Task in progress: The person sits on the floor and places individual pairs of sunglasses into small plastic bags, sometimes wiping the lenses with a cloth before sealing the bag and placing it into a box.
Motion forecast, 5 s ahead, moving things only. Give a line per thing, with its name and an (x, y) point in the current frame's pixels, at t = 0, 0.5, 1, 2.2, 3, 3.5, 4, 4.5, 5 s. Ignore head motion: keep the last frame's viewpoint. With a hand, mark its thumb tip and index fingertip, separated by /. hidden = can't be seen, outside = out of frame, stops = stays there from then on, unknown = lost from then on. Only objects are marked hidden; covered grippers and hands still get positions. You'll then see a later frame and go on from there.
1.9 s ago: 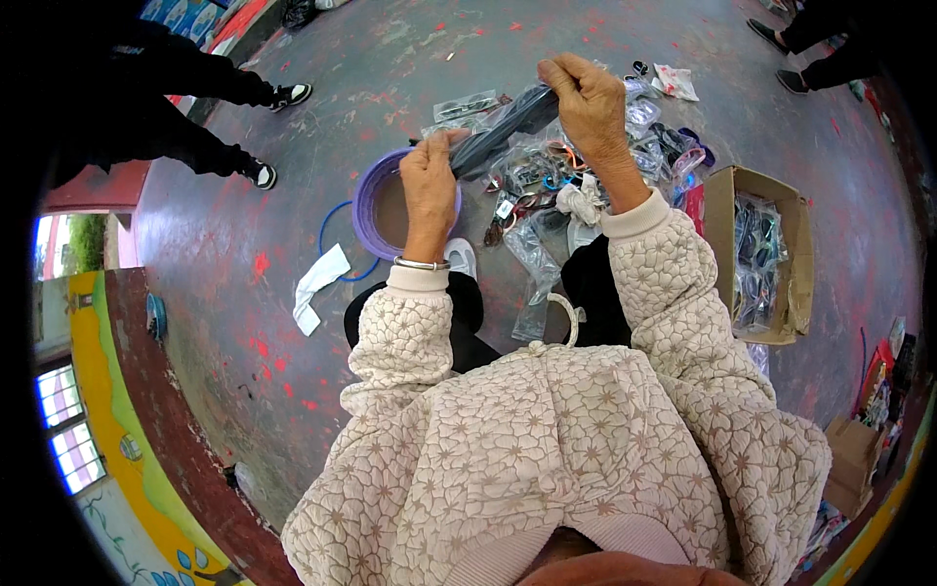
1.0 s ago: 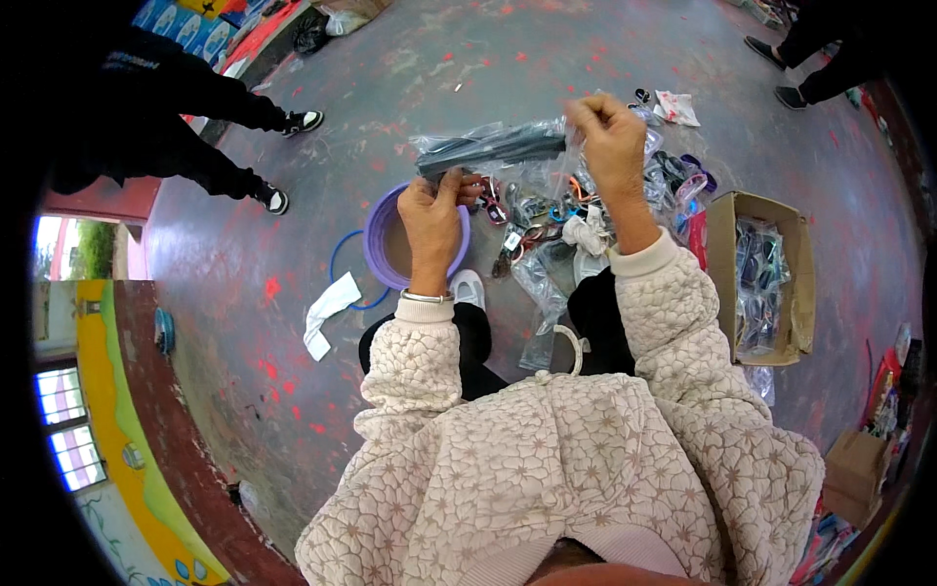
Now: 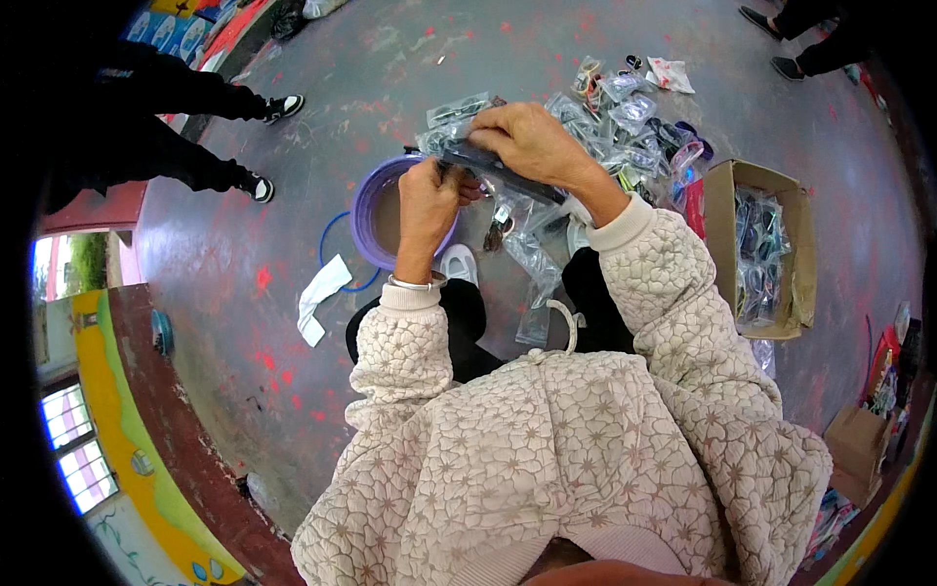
dark sunglasses in clear plastic bag: (498, 171) (511, 161) (504, 141) (764, 211) hidden hidden hidden hidden hidden
off-white wiping cloth: (579, 201) (579, 201) (579, 201) (579, 201) (579, 201) (579, 201) (569, 202) (513, 159) (520, 158)
left hand: (462, 164)/(466, 174) (418, 146)/(442, 136) (506, 180)/(479, 119) (501, 175)/(482, 152) (488, 189)/(466, 170) (464, 178)/(445, 158) (433, 195)/(428, 188) (452, 185)/(477, 190) (541, 209)/(545, 212)
right hand: (479, 135)/(479, 128) (512, 101)/(511, 104) (551, 68)/(537, 70) (755, 213)/(772, 220) (723, 229)/(734, 211) (744, 144)/(746, 147) (576, 228)/(575, 199) (512, 162)/(500, 150) (515, 150)/(519, 144)

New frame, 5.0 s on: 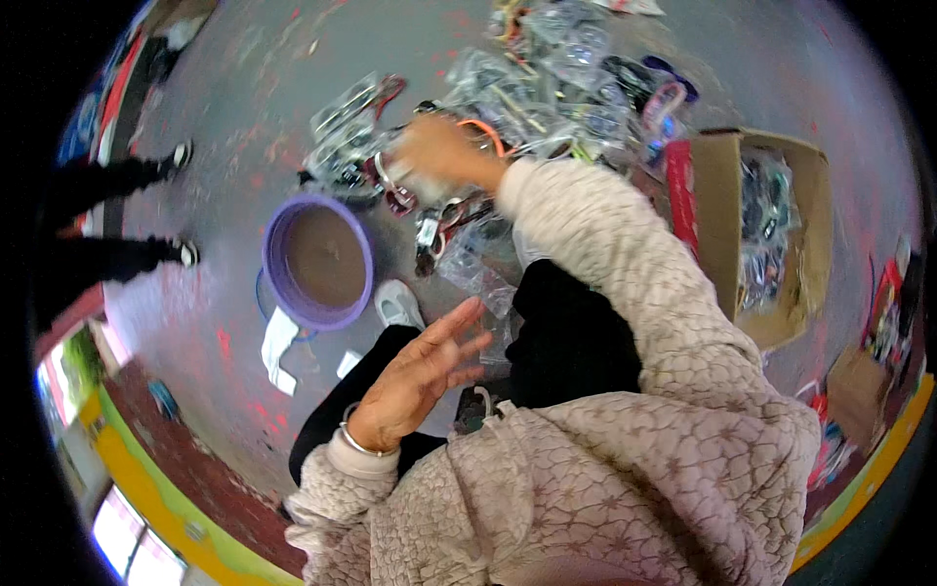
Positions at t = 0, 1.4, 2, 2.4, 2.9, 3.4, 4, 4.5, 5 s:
off-white wiping cloth: (417, 179) (466, 139) (492, 149) (516, 159) (558, 178) (380, 392) (300, 276) (306, 398) (315, 379)
blue-green mirrored aviator sunglasses: hidden (434, 147) (487, 150) (484, 137) (501, 151) (267, 332) (346, 336) (271, 311) (253, 328)
left hand: (437, 335)/(454, 300) (353, 299)/(376, 286) (363, 338)/(387, 325) (376, 352)/(398, 338) (333, 330)/(359, 304) (258, 334)/(264, 282) (328, 329)/(347, 301) (258, 308)/(274, 280) (236, 300)/(253, 269)
right hand: (408, 171)/(412, 159) (429, 148)/(438, 139) (522, 169)/(531, 165) (471, 170)/(500, 158) (492, 168)/(514, 139) (279, 403)/(267, 305) (224, 230)/(244, 176) (339, 394)/(300, 399) (307, 368)/(285, 357)

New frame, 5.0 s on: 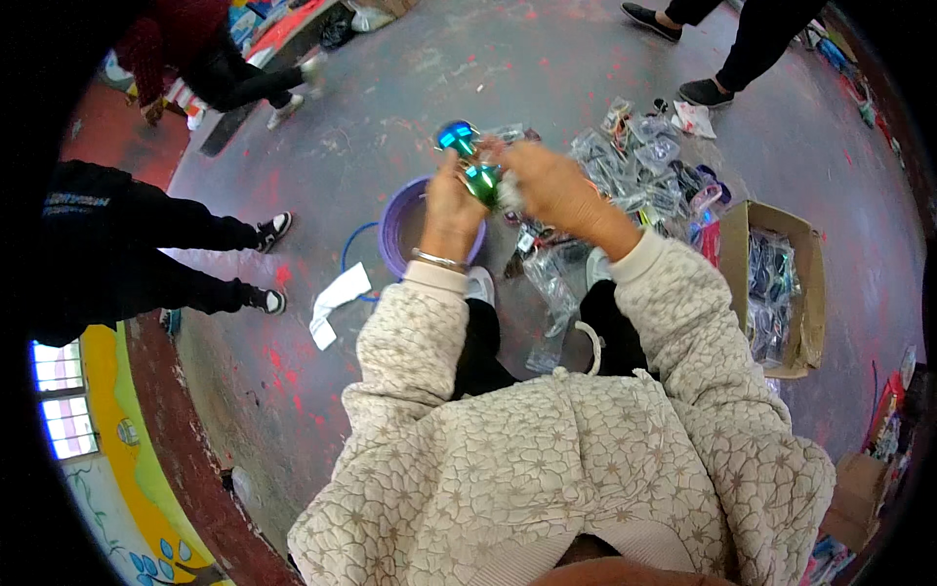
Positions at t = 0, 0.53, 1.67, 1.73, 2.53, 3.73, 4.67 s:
off-white wiping cloth: (508, 190) (508, 201) (547, 197) (551, 196) (532, 210) (504, 188) (587, 119)
blue-green mirrored aviator sunglasses: (468, 160) (462, 145) (486, 182) (482, 182) (492, 190) (504, 211) (479, 177)
left hand: (447, 153)/(476, 142) (431, 138)/(459, 128) (487, 164)/(504, 162) (476, 163)/(495, 164) (488, 164)/(510, 180) (481, 159)/(530, 186) (489, 173)/(501, 148)
right hand: (511, 181)/(505, 166) (508, 181)/(511, 172) (523, 160)/(526, 159) (524, 163)/(525, 161) (514, 182)/(506, 168) (510, 174)/(500, 160) (591, 108)/(584, 96)

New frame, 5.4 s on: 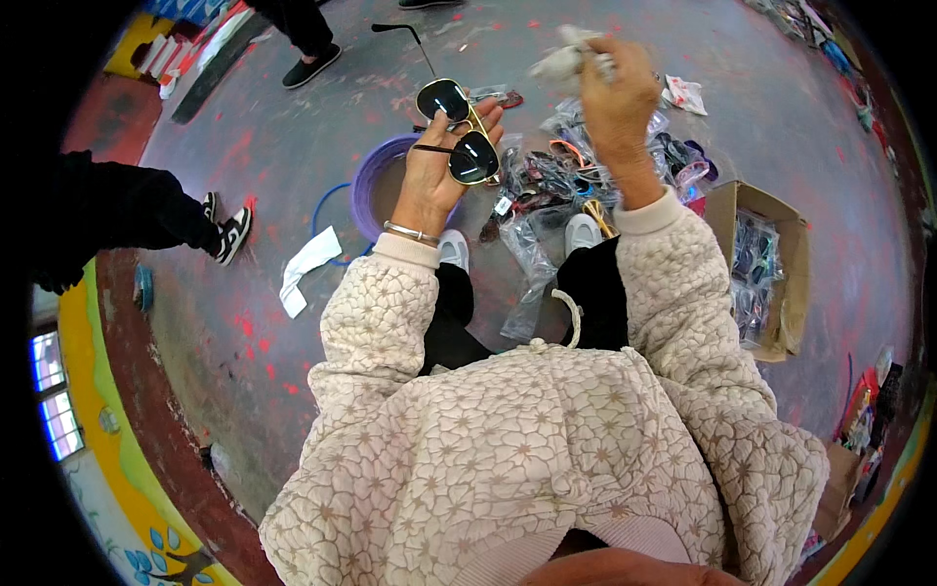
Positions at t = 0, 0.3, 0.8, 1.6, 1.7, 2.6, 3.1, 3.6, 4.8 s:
off-white wiping cloth: (568, 62) (506, 91) (564, 92) (572, 145) (564, 157) (584, 133) (559, 143) (561, 141) (540, 188)
blue-green mirrored aviator sunglasses: (458, 129) (477, 139) (468, 138) (478, 154) (476, 159) (499, 97) (500, 134) (501, 150) (490, 174)
left hand: (443, 107)/(473, 96) (462, 115)/(493, 114) (457, 112)/(495, 106) (472, 143)/(496, 158) (475, 147)/(496, 163) (403, 102)/(434, 89) (503, 146)/(514, 148) (506, 157)/(512, 144) (490, 154)/(502, 157)
right hand: (567, 63)/(571, 53) (521, 91)/(523, 76) (566, 71)/(571, 61) (521, 137)/(490, 82) (513, 134)/(485, 81) (546, 86)/(546, 72) (545, 64)/(547, 61) (592, 43)/(601, 46) (492, 120)/(492, 119)

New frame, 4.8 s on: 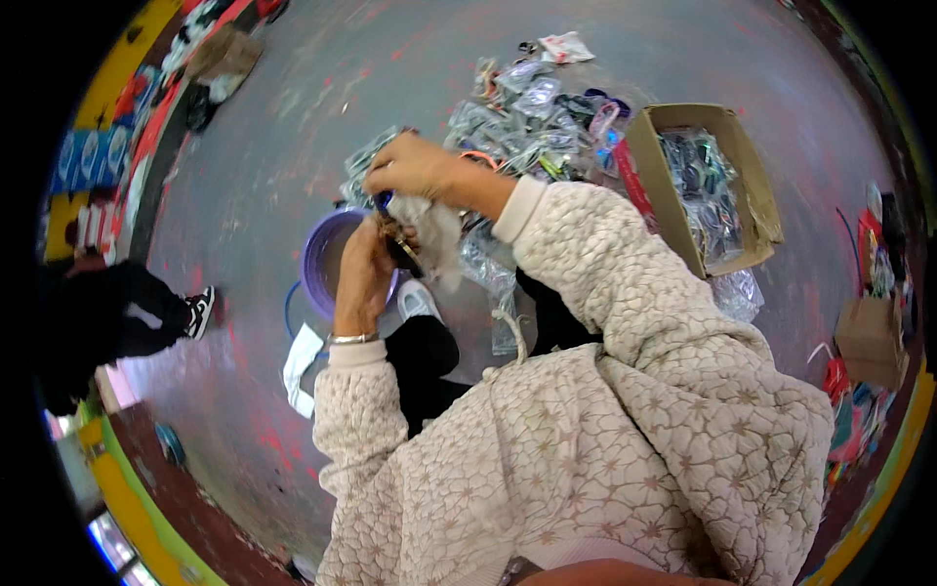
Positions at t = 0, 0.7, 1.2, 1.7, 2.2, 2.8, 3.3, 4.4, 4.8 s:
off-white wiping cloth: (432, 234) (434, 180) (570, 126) (531, 139) stops
blue-green mirrored aviator sunglasses: (394, 234) (375, 252) (343, 249) (353, 253) (351, 233) (349, 262) (385, 236) (393, 245) (395, 245)
stack of clear plastic bags: hidden hidden hidden hidden hidden (362, 419) (383, 387) (347, 404) (347, 404)
left hand: (384, 218)/(398, 213) (388, 249)/(399, 206) (340, 222)/(346, 238) (348, 231)/(363, 228) (319, 209)/(355, 189) (303, 463)/(300, 451) (410, 408)/(384, 400) (357, 390)/(355, 389) (345, 374)/(344, 371)
right hand: (371, 186)/(375, 182) (416, 60)/(421, 53) (571, 79)/(563, 69) (564, 129)/(568, 116) (408, 178)/(409, 162) (355, 259)/(351, 262) (386, 233)/(389, 234) (394, 245)/(401, 247) (395, 244)/(403, 246)

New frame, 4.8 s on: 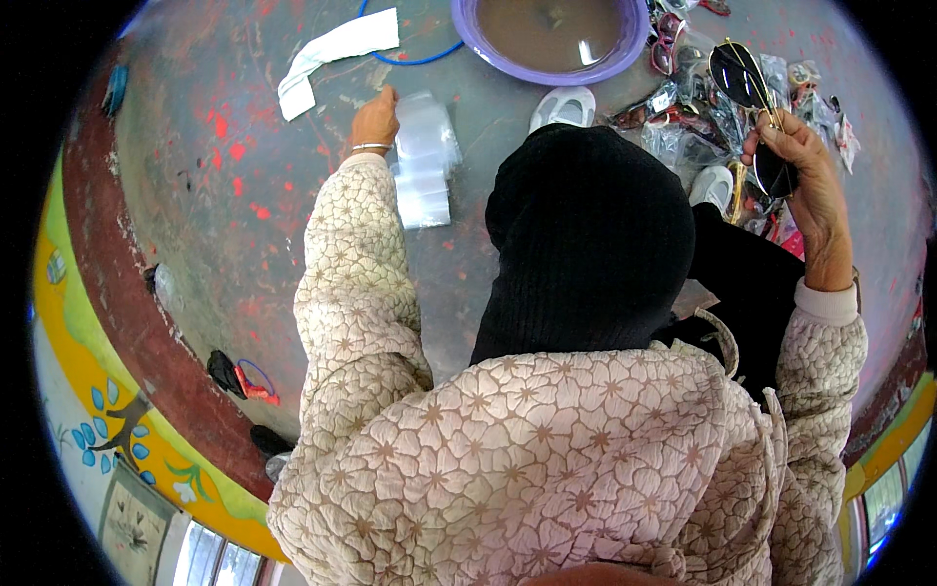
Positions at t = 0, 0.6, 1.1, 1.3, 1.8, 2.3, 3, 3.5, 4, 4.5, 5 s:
blue-green mirrored aviator sunglasses: (757, 117) (831, 114) (876, 137) (898, 163) (871, 120) (867, 138) (806, 120) (906, 166) (876, 148) (870, 137) (865, 128)
small clear plastic bag: (422, 132) (317, 92) outside (827, 71) (850, 115) (825, 136) (832, 147) (840, 142) (821, 117) (838, 161) (817, 109)
small clear plastic bag: hidden hidden hidden hidden hidden hidden hidden (840, 173) (838, 168) (818, 178) (818, 178)
left hand: (389, 104)/(389, 100) (266, 109)/(280, 113) unknown
right hand: (767, 123)/(760, 130) (854, 123)/(832, 126) (884, 134)/(876, 136) (903, 164)/(896, 158) (849, 132)/(850, 133) (859, 153)/(859, 142) (808, 130)/(807, 128) (901, 168)/(886, 144) (868, 152)/(865, 154) (829, 139)/(828, 146) (860, 120)/(855, 126)

